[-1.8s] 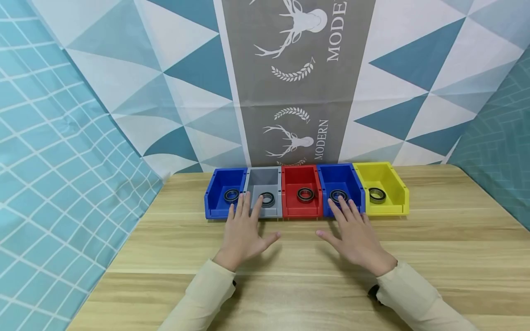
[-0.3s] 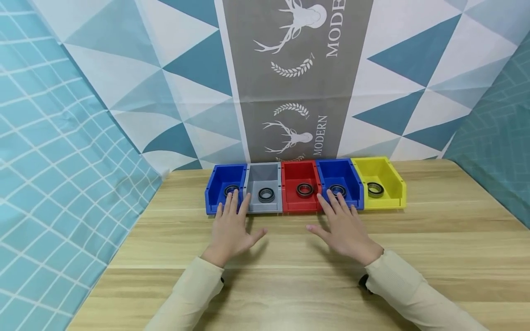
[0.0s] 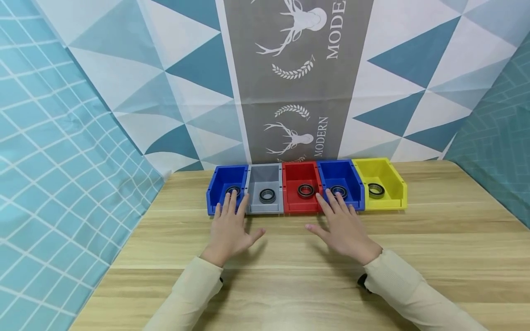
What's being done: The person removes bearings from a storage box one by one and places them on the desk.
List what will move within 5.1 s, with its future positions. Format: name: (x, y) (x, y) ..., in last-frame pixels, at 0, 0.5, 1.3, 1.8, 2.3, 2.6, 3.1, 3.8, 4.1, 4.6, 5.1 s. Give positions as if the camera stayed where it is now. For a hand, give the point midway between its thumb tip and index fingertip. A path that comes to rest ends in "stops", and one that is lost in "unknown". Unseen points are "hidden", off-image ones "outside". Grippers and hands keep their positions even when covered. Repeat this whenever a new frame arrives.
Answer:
left hand: (251, 212) (244, 212) (235, 206) (233, 203) (232, 200) (232, 199) (231, 197) (225, 196) (224, 195) (225, 187) (228, 187)

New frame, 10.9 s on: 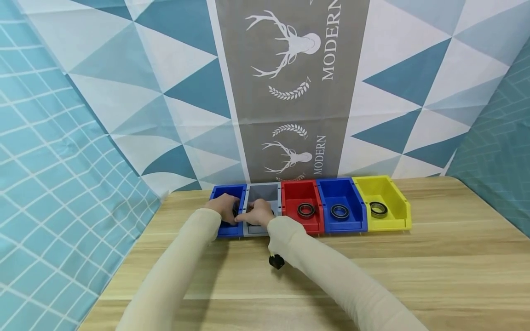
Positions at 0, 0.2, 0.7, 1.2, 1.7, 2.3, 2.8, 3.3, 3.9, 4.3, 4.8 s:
black and silver ring bearing: (234, 210) (233, 210) (231, 209) (229, 210) (226, 215) (224, 223) (220, 228) (218, 231) (215, 241) (218, 249) (219, 258)
left hand: (233, 216) (233, 215) (230, 217) (227, 218) (227, 220) (227, 226) (224, 231) (220, 235) (217, 246) (218, 255) (218, 264)

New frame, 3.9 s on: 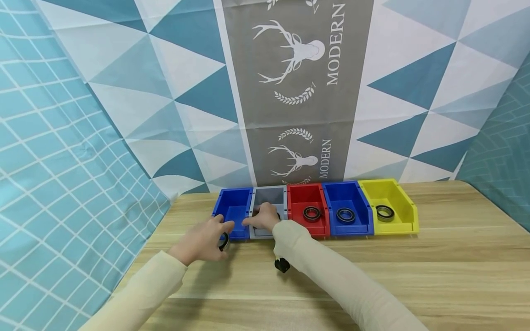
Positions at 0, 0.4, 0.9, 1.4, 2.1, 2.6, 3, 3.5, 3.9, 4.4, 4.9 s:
black and silver ring bearing: (222, 241) (225, 249) (225, 258) (227, 266) (224, 276) (223, 278) (223, 278) (220, 278) stops
left hand: (224, 246) (225, 255) (225, 264) (227, 275) (224, 285) (223, 287) (223, 287) (217, 276) (225, 257) (238, 224) (245, 208)
right hand: (241, 221) (241, 222) (241, 221) (241, 222) (241, 221) (241, 221) (241, 222) (241, 222) (249, 223) (255, 217) (257, 216)

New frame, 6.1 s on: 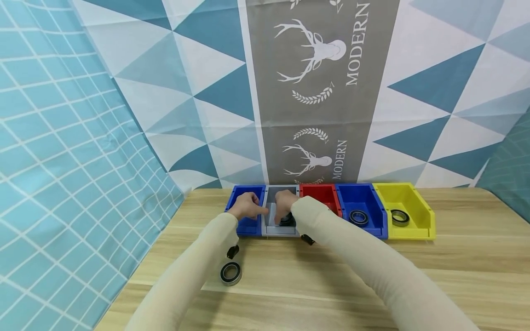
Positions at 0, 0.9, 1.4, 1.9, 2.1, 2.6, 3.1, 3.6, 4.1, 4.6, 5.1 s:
black and silver ring bearing: (287, 220) (287, 220) (284, 219) (281, 219) (280, 218) (280, 211) (275, 208) (277, 212) (277, 217) (277, 226) (279, 236)
right hand: (271, 216) (270, 219) (274, 221) (272, 220) (270, 218) (270, 213) (267, 213) (270, 217) (268, 224) (269, 233) (270, 244)

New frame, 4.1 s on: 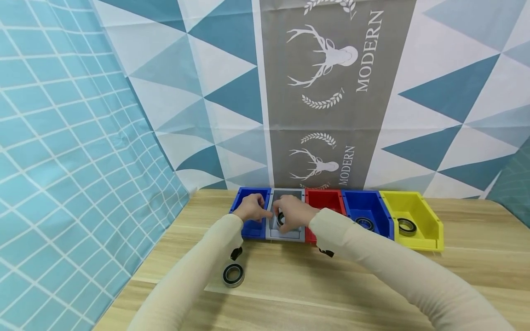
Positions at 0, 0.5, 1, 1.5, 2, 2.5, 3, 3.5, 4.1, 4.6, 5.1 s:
black and silver ring bearing: (283, 220) (284, 229) (285, 239) (284, 250) (284, 255) (282, 261) (280, 271) (276, 277) stops
right hand: (273, 226) (274, 236) (275, 246) (274, 257) (274, 263) (274, 270) (272, 282) (268, 288) (265, 293) stops

